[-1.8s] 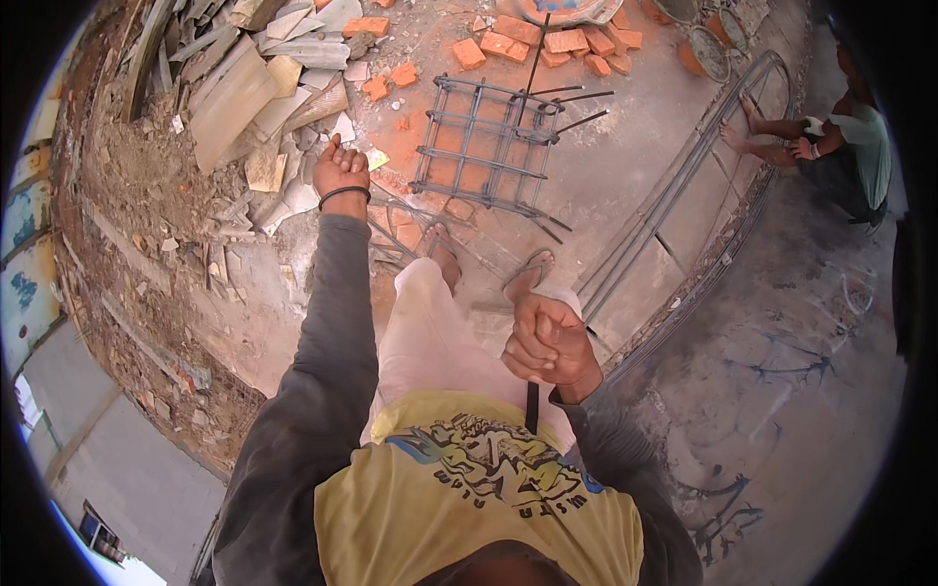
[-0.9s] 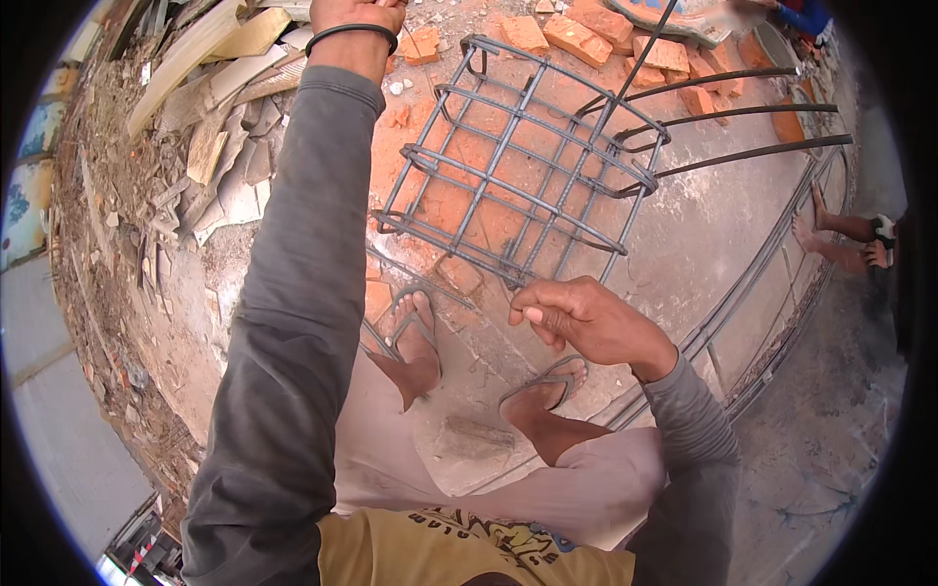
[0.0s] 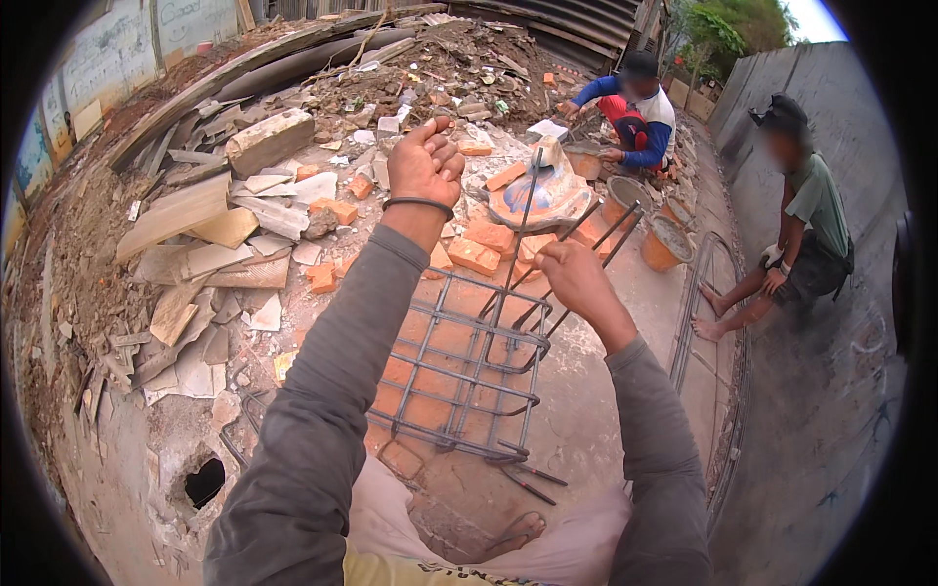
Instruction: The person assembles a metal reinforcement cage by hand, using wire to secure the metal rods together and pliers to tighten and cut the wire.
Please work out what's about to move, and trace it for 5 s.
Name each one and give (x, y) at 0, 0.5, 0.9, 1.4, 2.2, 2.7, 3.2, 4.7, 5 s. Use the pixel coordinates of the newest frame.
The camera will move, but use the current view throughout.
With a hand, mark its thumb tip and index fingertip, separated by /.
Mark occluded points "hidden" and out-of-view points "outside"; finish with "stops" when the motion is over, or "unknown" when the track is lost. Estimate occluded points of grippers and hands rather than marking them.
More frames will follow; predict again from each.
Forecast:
thin piece of tie wire: (457, 154) (454, 223) (553, 194) (494, 229) (604, 318) (564, 362) (560, 347) (529, 332) (535, 340)
rebar rod with a bent foot: (517, 242) (517, 242) (517, 242) (517, 242) (517, 242) (517, 242) (517, 242) (537, 273) (540, 274)
left hand: (431, 120)/(444, 119) (417, 133)/(428, 134) (496, 172)/(510, 175) (471, 155)/(485, 155) (577, 275)/(579, 302) (556, 350)/(552, 372) (495, 277)/(490, 280) (492, 331)/(513, 317) (490, 334)/(509, 317)
right hand: (537, 256)/(543, 260) (511, 292)/(479, 319) (633, 197)/(616, 190) (503, 252)/(492, 260) (663, 284)/(643, 289) (580, 379)/(576, 368) (584, 357)/(570, 361) (552, 344)/(547, 340) (560, 357)/(556, 356)

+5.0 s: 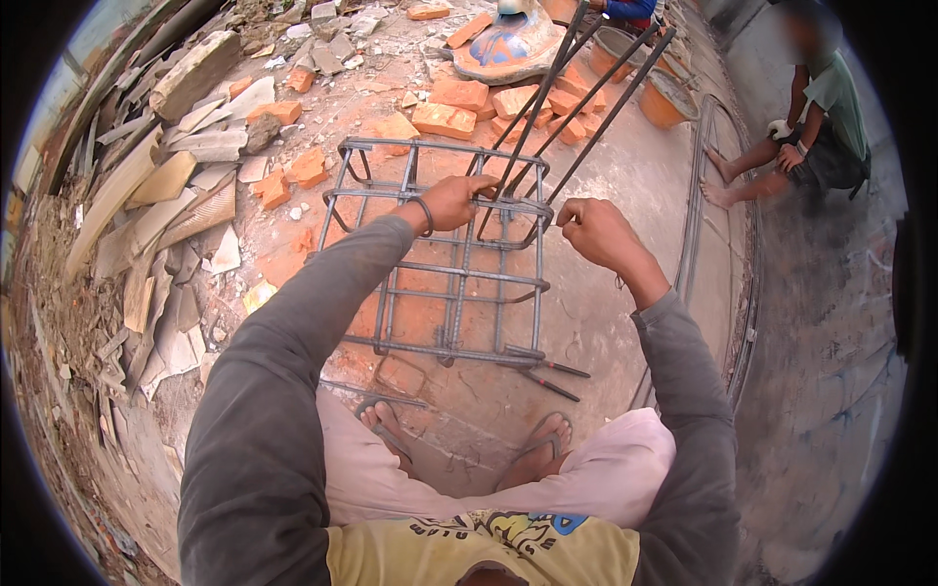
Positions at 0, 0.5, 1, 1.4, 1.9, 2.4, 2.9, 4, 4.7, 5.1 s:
thin piece of tie wire: (533, 209) (533, 224) (533, 227) (510, 215) (508, 230) (505, 240) (532, 215) (521, 178) (506, 193) (502, 197)
rebar rod with a bent foot: (528, 125) (528, 119) (527, 124) (536, 118) (537, 123) (528, 130) (537, 124) (549, 123) (544, 123) (541, 121)
left hand: (475, 208)/(496, 184) (485, 214)/(495, 190) (490, 216)/(491, 192) (493, 246)/(496, 225) (498, 214)/(485, 223) (488, 236)/(480, 225) (470, 209)/(493, 184) (486, 207)/(499, 192) (488, 217)/(500, 212) (496, 220)/(499, 215)
right hand: (569, 229)/(563, 228) (564, 249)/(557, 250) (562, 247)/(556, 247) (534, 228)/(528, 228) (530, 241)/(517, 239) (530, 245)/(518, 247) (566, 235)/(552, 231) (547, 184)/(547, 187) (509, 198)/(512, 198) (501, 191)/(501, 190)

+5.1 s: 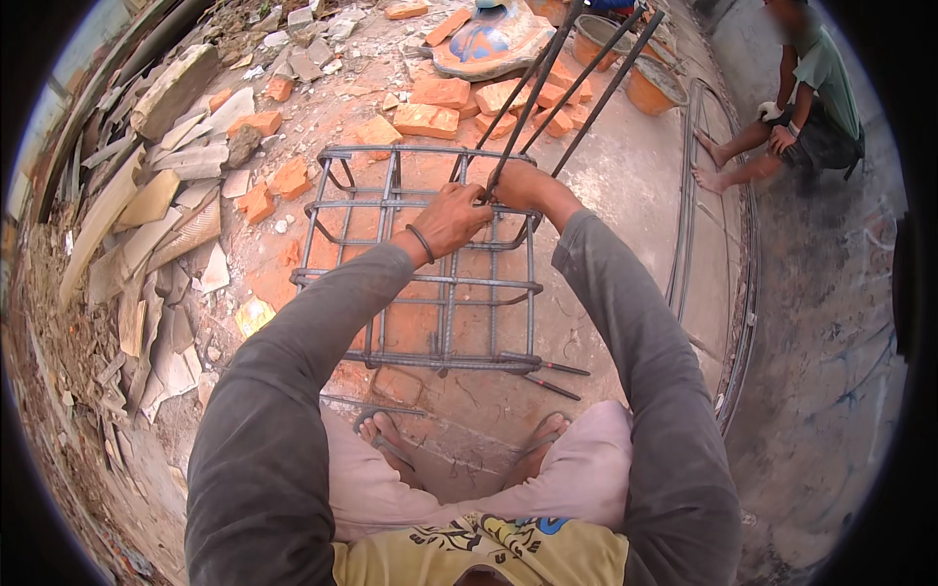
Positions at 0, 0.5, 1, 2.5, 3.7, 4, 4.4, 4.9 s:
left hand: (484, 222)/(487, 216) (477, 203)/(475, 202) (473, 193)/(468, 189) (478, 184)/(476, 185) (472, 203)/(482, 195) (476, 212)/(485, 200) stops
right hand: (487, 192)/(488, 190) (498, 216)/(491, 205) (498, 227)/(491, 208) (488, 235)/(488, 214) (486, 237)/(484, 215) (483, 239)/(482, 214) (492, 237)/(486, 219) (497, 224)/(491, 230)

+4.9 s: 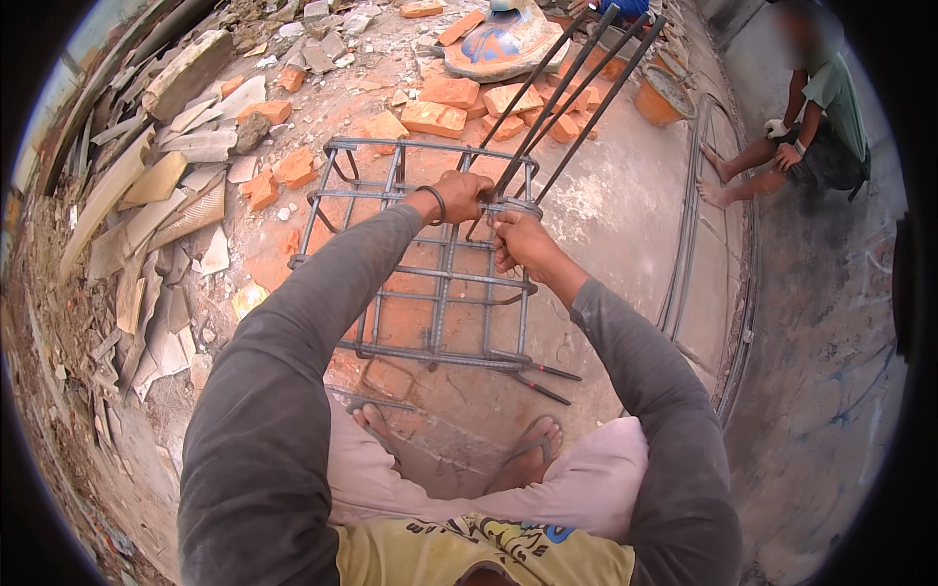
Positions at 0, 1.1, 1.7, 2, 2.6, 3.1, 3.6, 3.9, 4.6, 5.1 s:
steel pincer pliers with red and black handles: (536, 379) (536, 379) (536, 379) (536, 379) (527, 378) (523, 381) (623, 334) (580, 270) (545, 260) (535, 254)
thin piece of tie wire: (490, 208) (490, 206) (486, 205) (509, 206) (482, 205) (484, 218) (492, 232) (494, 222) (491, 215) (491, 211)
rebar rod with a bent foot: (542, 117) (543, 112) (539, 120) (553, 120) (520, 166) (520, 129) stops
left hand: (475, 214)/(485, 199) (483, 210)/(482, 208) (464, 206)/(486, 186) (475, 209)/(494, 194) (458, 191)/(466, 174) (484, 213)/(480, 225) (499, 234)/(499, 235) (500, 233)/(503, 231) (504, 231)/(507, 236) (506, 229)/(512, 236)
right hand: (495, 223)/(488, 229) (489, 226)/(492, 220) (495, 205)/(487, 218) (545, 209)/(539, 212) (533, 395)/(529, 358) (541, 398)/(528, 362) (620, 347)/(619, 351) (589, 291)/(583, 287) (558, 278)/(553, 279) (553, 268)/(558, 269)

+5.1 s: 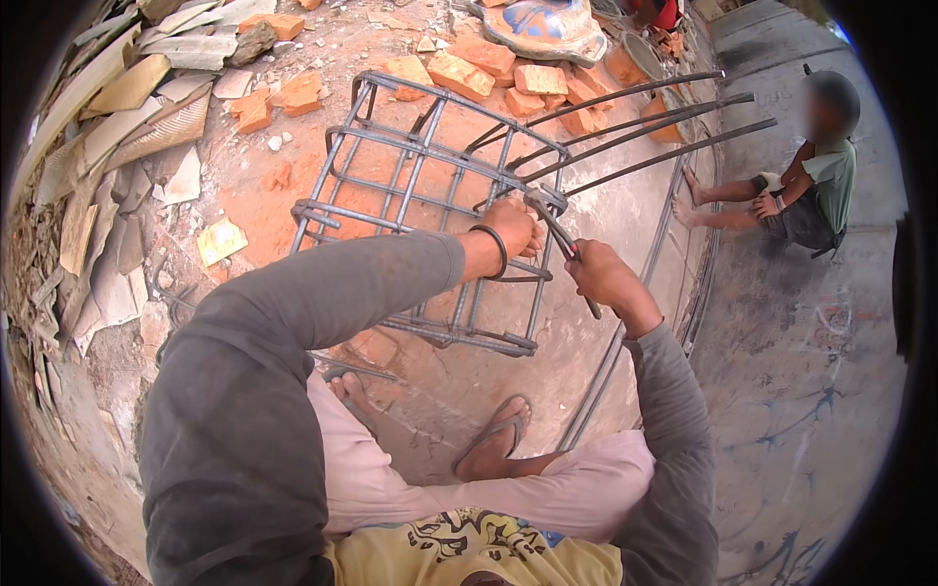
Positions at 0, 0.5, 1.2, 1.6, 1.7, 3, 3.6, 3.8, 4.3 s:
steel pincer pliers with red and black handles: (561, 246) (558, 245) (562, 232) (554, 243) (560, 226) (558, 246) (570, 223) (571, 230) (577, 229)
left hand: (535, 214)/(537, 221) (541, 214)/(540, 229) (553, 207)/(551, 232) (557, 207)/(567, 222) (562, 203)/(570, 220) (561, 212)/(549, 234) (573, 207)/(573, 225) (578, 219)/(573, 235) (581, 226)/(569, 235)
right hand: (572, 263)/(573, 263) (562, 258)/(562, 264) (583, 275)/(584, 259) (556, 282)/(571, 257) (577, 286)/(597, 229) (565, 271)/(558, 286) (608, 275)/(606, 232) (596, 271)/(607, 262) (613, 261)/(605, 244)

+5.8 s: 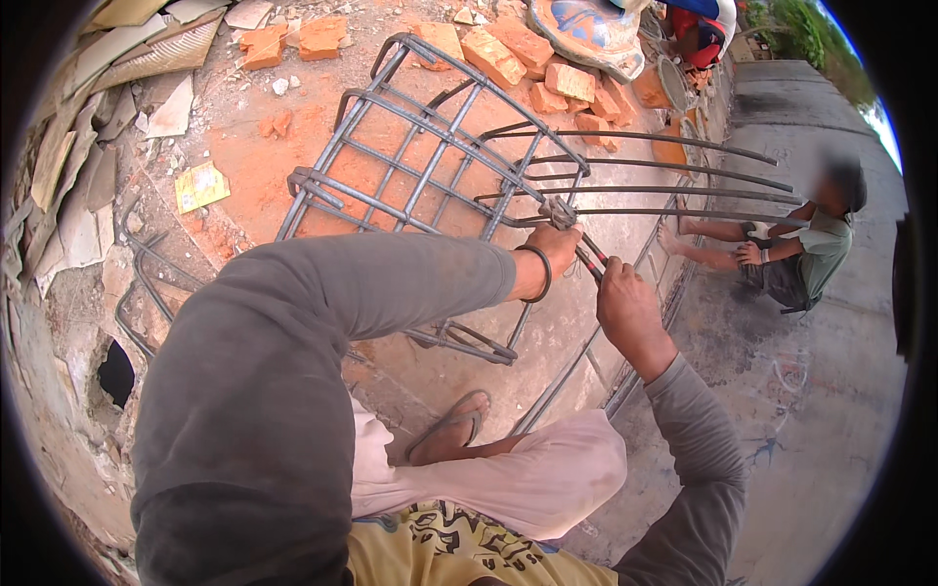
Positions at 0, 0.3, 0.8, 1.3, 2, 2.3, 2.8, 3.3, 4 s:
steel pincer pliers with red and black handles: (583, 248) (572, 271) (573, 281) (578, 320) (495, 314) (493, 310) (542, 306) (530, 343) (520, 328)
rebar rod with a bent foot: (655, 189) (655, 189) (655, 189) (651, 160) (638, 138) (640, 150) (654, 174) stops
small bunch of thin tie wires: hidden hidden hidden (560, 335) (560, 335) (560, 335) (560, 335) (560, 332) (586, 277)
left hand: (580, 225)/(567, 245) (579, 225)/(575, 244) (574, 229)/(568, 246) (596, 197)/(583, 179) (610, 163)/(597, 159) (616, 167)/(601, 162) (586, 296)/(591, 282) (551, 329)/(542, 316) (584, 287)/(567, 289)
right hand: (610, 287)/(613, 274) (571, 302)/(569, 295) (569, 296)/(555, 313) (558, 336)/(547, 334) (486, 332)/(480, 334) (485, 330)/(478, 330) (534, 338)/(531, 332) (530, 353)/(528, 338) (525, 321)/(540, 302)

